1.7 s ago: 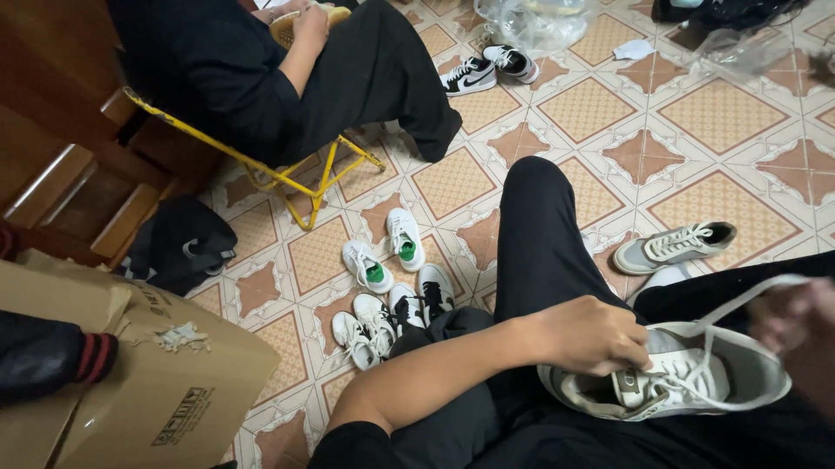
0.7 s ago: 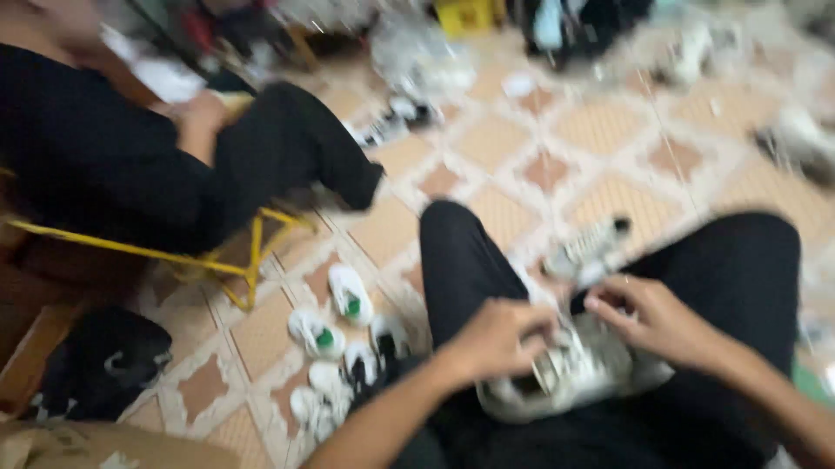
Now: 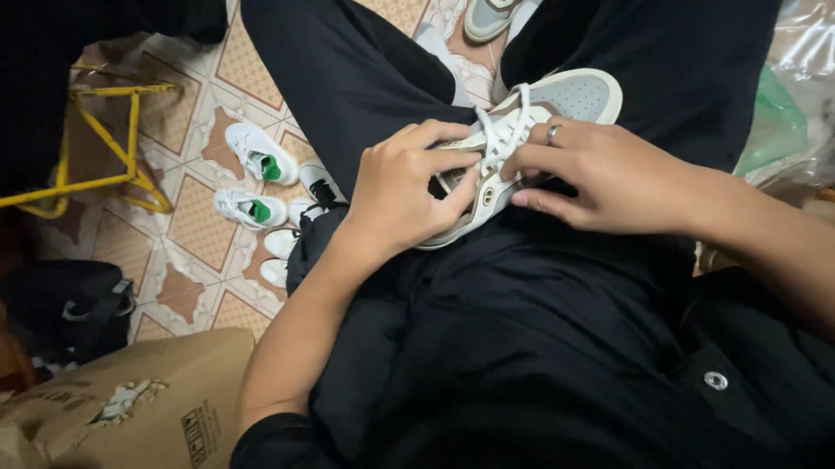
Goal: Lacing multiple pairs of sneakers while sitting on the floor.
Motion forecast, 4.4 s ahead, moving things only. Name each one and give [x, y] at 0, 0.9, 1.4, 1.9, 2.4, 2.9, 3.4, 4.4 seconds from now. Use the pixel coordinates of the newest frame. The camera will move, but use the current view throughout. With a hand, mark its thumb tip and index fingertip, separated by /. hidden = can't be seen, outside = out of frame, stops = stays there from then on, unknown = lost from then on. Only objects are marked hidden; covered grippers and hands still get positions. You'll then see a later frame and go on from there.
white, grey and brown sneaker: [515, 156] [508, 160] [507, 160] [481, 190] [509, 206] [513, 197] [518, 206] [513, 207]
white shoelace: [502, 135] [492, 142] [492, 127] [490, 183] [515, 186] [519, 171] [514, 176] [513, 202]
left hand: [474, 171]/[482, 163] [476, 187]/[472, 188] [483, 240]/[459, 213] [424, 190]/[423, 187] [442, 170]/[444, 170] [476, 168]/[474, 151] [476, 171]/[479, 155] [478, 172]/[487, 157]
right hand: [519, 206]/[513, 184] [504, 177]/[507, 177] [514, 179]/[499, 184] [491, 173]/[496, 178] [504, 173]/[516, 185] [500, 180]/[498, 171] [494, 175]/[508, 183] [502, 195]/[533, 202]

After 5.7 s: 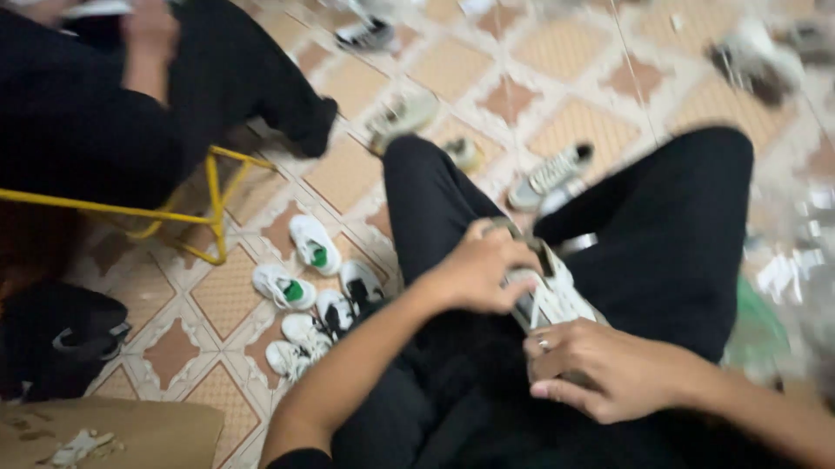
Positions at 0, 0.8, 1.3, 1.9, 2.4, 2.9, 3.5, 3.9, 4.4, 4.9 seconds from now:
white shoelace: [551, 307] [549, 291] [550, 362] [581, 331] [576, 321] [561, 319] [558, 319] [559, 328] [551, 331] [546, 333]
left hand: [534, 286]/[541, 276] [536, 290]/[536, 284] [537, 288]/[536, 282] [542, 295]/[541, 280] [544, 301]/[548, 287] [538, 298]/[537, 289] [529, 316]/[525, 302] [516, 329]/[519, 316] [529, 335]/[515, 319] [532, 335]/[516, 319]
right hand: [531, 387]/[564, 398] [540, 306]/[562, 305] [559, 428]/[573, 441] [580, 317]/[587, 301] [584, 280]/[587, 273] [555, 321]/[563, 316] [567, 326]/[562, 299] [578, 339]/[579, 341] [561, 315]/[542, 285] [549, 313]/[545, 284]

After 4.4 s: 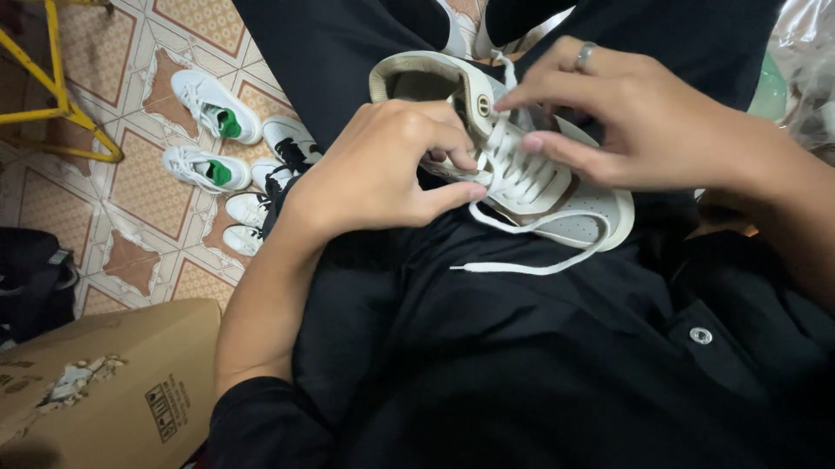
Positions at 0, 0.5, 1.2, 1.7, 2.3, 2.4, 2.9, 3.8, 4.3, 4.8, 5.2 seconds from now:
white, grey and brown sneaker: [509, 156] [505, 158] [515, 148] [523, 149] [547, 155] [552, 156] [556, 174] [548, 190] [549, 174] [552, 166] [550, 162]
white shoelace: [514, 182] [507, 184] [514, 181] [513, 177] [531, 179] [534, 180] [533, 188] [516, 198] [527, 188] [556, 191] [554, 211]
left hand: [484, 194]/[463, 176] [489, 195]/[464, 177] [511, 157]/[486, 154] [508, 140]/[481, 135] [527, 177]/[486, 125] [528, 187]/[489, 113] [530, 182]/[500, 109] [509, 169]/[469, 148] [504, 181]/[480, 140] [518, 222]/[519, 160] [510, 331]/[541, 280]
right hand: [528, 157]/[496, 115] [511, 152]/[502, 108] [518, 151]/[506, 75] [523, 141]/[520, 66] [534, 155]/[525, 75] [538, 163]/[528, 80] [544, 177]/[529, 94] [530, 190]/[516, 107] [546, 171]/[523, 93] [555, 166]/[527, 86] [556, 159]/[528, 81]

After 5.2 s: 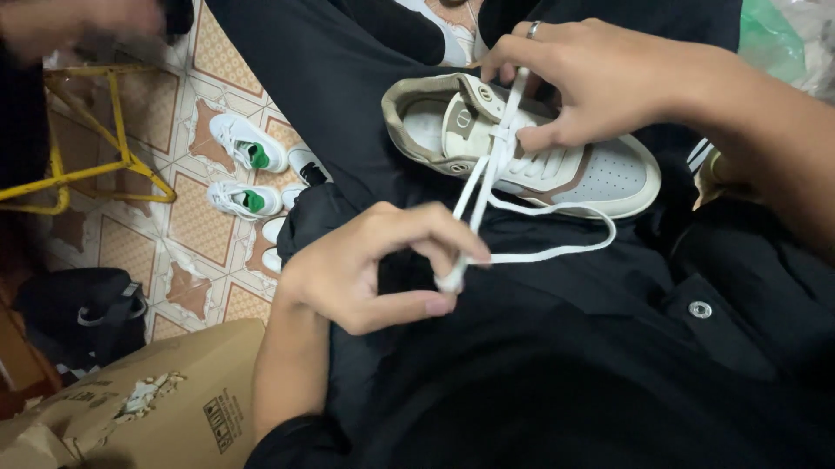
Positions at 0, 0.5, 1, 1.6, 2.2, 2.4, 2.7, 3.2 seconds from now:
white shoelace: [488, 189] [484, 193] [480, 189] [496, 191] [514, 189] [514, 183] [518, 185] [516, 192]
left hand: [460, 301]/[485, 253] [444, 303]/[467, 253] [426, 264]/[428, 272] [394, 283]/[399, 250] [493, 166]/[504, 130] [492, 166]/[505, 141] [493, 173]/[515, 140] [500, 184]/[499, 149]
right hand: [525, 147]/[491, 79] [525, 148]/[491, 76] [524, 147]/[492, 76] [525, 136]/[509, 106] [530, 123]/[519, 119] [555, 122]/[531, 137] [547, 125]/[533, 138] [559, 129]/[532, 146]

